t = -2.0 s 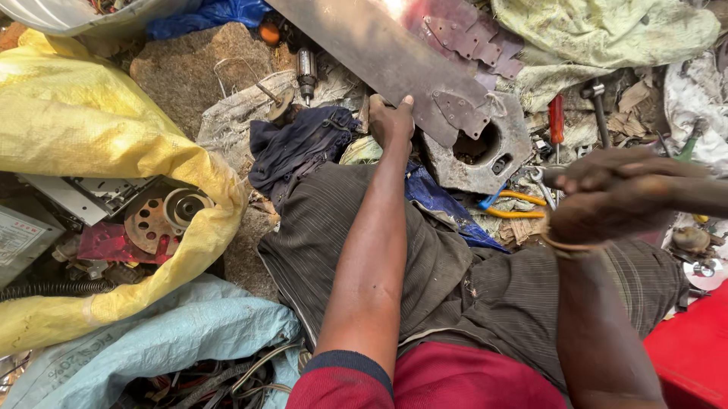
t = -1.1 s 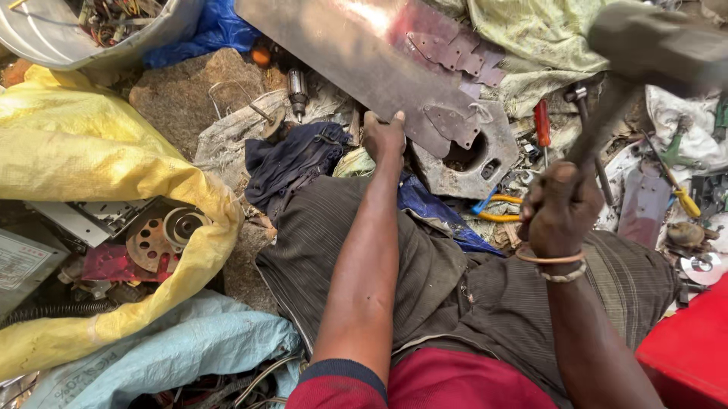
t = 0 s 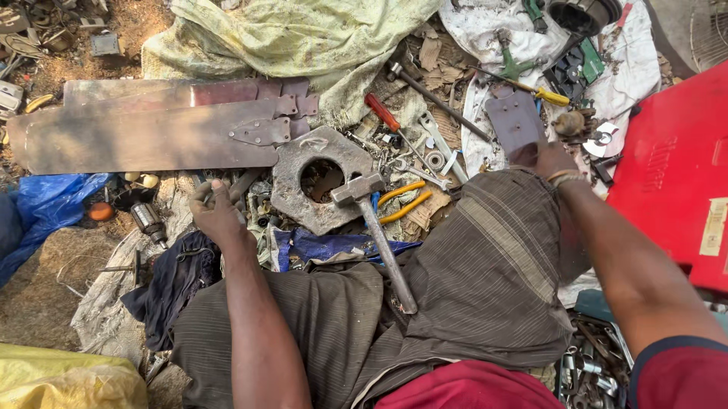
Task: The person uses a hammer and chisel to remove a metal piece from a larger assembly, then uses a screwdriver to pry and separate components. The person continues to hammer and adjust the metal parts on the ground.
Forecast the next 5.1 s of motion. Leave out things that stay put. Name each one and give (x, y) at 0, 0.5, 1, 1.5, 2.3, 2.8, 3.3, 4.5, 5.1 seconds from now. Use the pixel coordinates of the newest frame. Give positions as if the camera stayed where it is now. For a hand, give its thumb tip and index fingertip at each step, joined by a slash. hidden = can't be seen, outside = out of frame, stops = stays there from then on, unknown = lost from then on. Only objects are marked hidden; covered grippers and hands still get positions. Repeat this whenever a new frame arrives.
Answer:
steel hammer: (374, 227) (374, 227) (374, 227) (387, 215) (331, 177) (329, 181) (339, 181) (354, 167) (393, 144)
metal fan blade with bracket: (532, 153) (539, 73) (241, 120) (184, 172) (181, 168) (185, 173) (190, 176) (197, 169) (205, 172)
left hand: (219, 184)/(212, 185) (281, 160)/(259, 152) (258, 170)/(259, 171) (259, 182)/(238, 193) (269, 177)/(250, 198) (265, 178)/(250, 198) (268, 182)/(257, 202) (270, 175)/(260, 189) (270, 177)/(263, 192)
right hand: (511, 167)/(539, 148) (588, 92)/(584, 76) (366, 189)/(377, 156) (382, 227)/(394, 230) (363, 211)/(378, 214) (354, 215)/(364, 210) (360, 211)/(373, 208) (367, 201)/(384, 203) (384, 177)/(397, 176)

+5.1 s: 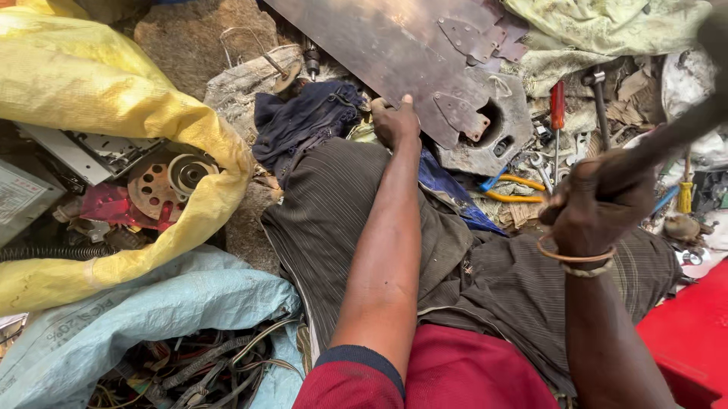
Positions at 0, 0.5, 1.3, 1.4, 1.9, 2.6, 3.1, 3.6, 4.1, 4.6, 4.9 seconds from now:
steel hammer: (677, 134) (560, 148) (466, 174) (503, 157) (484, 156) (532, 152) (468, 175) (602, 106) (607, 135) stops
metal fan blade with bracket: (370, 48) (367, 42) (392, 63) (392, 64) (391, 57) (404, 74) (392, 53) outside (411, 59) stops
left hand: (411, 94)/(391, 103) (405, 90)/(372, 92) (424, 91)/(403, 97) (422, 95)/(400, 102) (422, 91)/(402, 100) (419, 92)/(397, 103) (405, 90)/(388, 93) (401, 67)/(392, 66) (479, 231)/(453, 212) (460, 219)/(451, 211) (465, 243)/(436, 224)
right hand: (586, 159)/(590, 167) (518, 190)/(527, 202) (457, 214)/(468, 213) (489, 215)/(499, 225) (476, 207)/(484, 203) (497, 206)/(511, 215) (457, 216)/(469, 220) (617, 147)/(618, 141) (682, 250)/(692, 226) (612, 242)/(619, 215) (557, 257)/(557, 230)

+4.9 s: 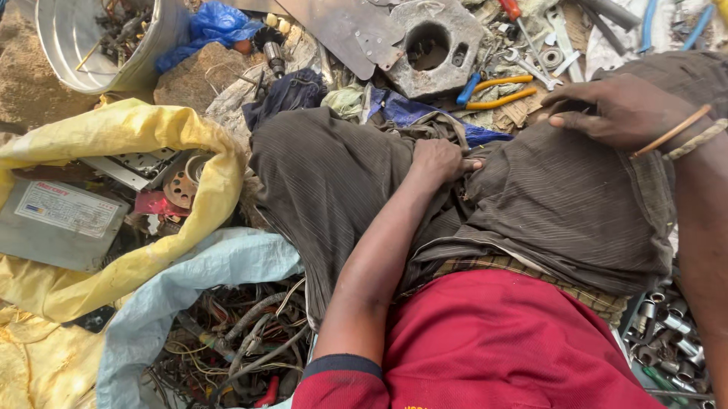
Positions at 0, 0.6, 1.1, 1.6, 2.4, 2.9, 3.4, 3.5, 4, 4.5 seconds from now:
metal fan blade with bracket: (341, 23) outside outside stops
steel chisel punch: hidden hidden hidden hidden (351, 50) (351, 50) (349, 49) (349, 48) (343, 52) outside
left hand: (482, 168)/(451, 164) (343, 63)/(330, 77) (347, 81)/(345, 82) (354, 91)/(333, 71) (322, 36)/(325, 52) (351, 71)/(345, 70) (351, 53)/(357, 55) (349, 54)/(358, 63) (339, 52)/(348, 58) (318, 21)/(324, 23)
right hand: (558, 123)/(549, 100) (525, 111)/(526, 99) (522, 111)/(524, 100) (522, 111)/(525, 102) (524, 111)/(526, 103) (524, 117)/(525, 107) (524, 116)/(528, 110) (525, 117)/(528, 111) (523, 118)/(529, 115) (512, 109)/(518, 105)

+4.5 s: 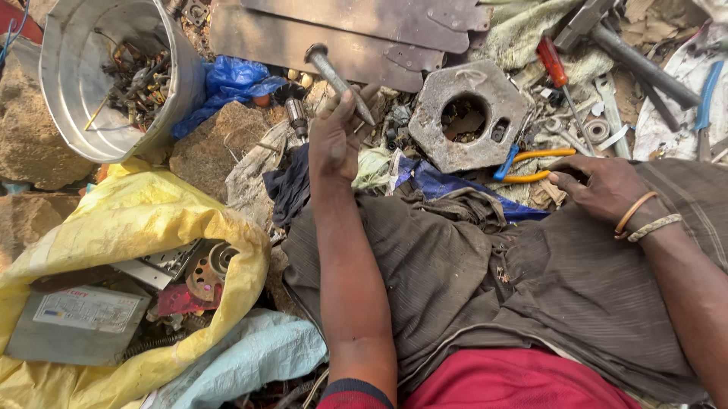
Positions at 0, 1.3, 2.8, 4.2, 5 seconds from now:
left hand: (349, 93)/(354, 89) (348, 72)/(348, 74) (354, 69)/(353, 67) (353, 64)/(354, 64) (350, 65)/(349, 66)
right hand: (551, 178)/(555, 168) (500, 162)/(516, 134) (584, 106)/(532, 116) (504, 171)/(522, 131) (504, 181)/(516, 136)

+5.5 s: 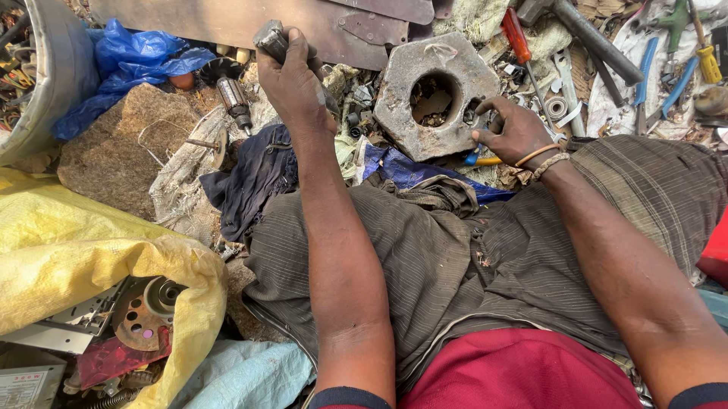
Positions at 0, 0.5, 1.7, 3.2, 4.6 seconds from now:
metal fan blade with bracket: (381, 7) (381, 7) (381, 7) (381, 7) (392, 71)
steel chisel punch: (290, 59) (288, 65) (275, 60) (290, 52) (382, 36)
hexagonal metal block with hole: (436, 98) (450, 54) stops
left hand: (294, 32)/(294, 36) (285, 36)/(285, 39) (278, 35)/(278, 39) (297, 31)/(294, 31) (406, 37)/(403, 21)
right hand: (473, 139)/(481, 119) (582, 170)/(598, 142) (594, 86)/(601, 67) (478, 93)/(475, 95) (483, 127)/(517, 102)

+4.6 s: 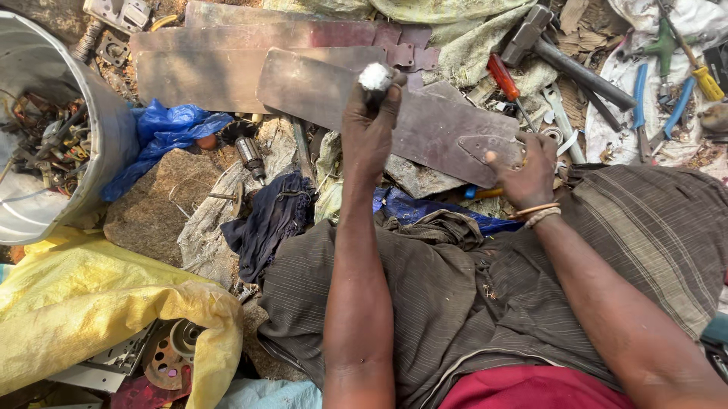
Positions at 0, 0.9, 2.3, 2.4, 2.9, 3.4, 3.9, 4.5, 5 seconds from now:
steel hammer: (563, 64) (563, 64) (636, 150) (640, 159) (549, 166) (697, 160) outside (574, 146) (520, 137)
metal fan blade with bracket: (392, 116) (376, 118) (379, 117) (379, 117) (379, 117) (379, 117) (379, 117) (390, 116) (337, 91)
steel chisel punch: (374, 91) (452, 119) (473, 120) (475, 120) (482, 124) (496, 122) (495, 127) (344, 131) (334, 138)
left hand: (395, 91)/(393, 76) (473, 125)/(468, 104) (489, 131)/(482, 110) (491, 132)/(482, 118) (496, 141)/(491, 123) (499, 136)/(489, 120) (495, 140)/(481, 132) (366, 114)/(355, 123) (352, 115)/(337, 118)
right hand: (486, 159)/(516, 133) (462, 154)/(503, 114) (614, 181)/(614, 176) (616, 186)/(616, 183) (536, 177)/(540, 185) (570, 178)/(581, 175) (653, 162)/(671, 164) (545, 152)/(546, 151) (495, 154)/(505, 150)

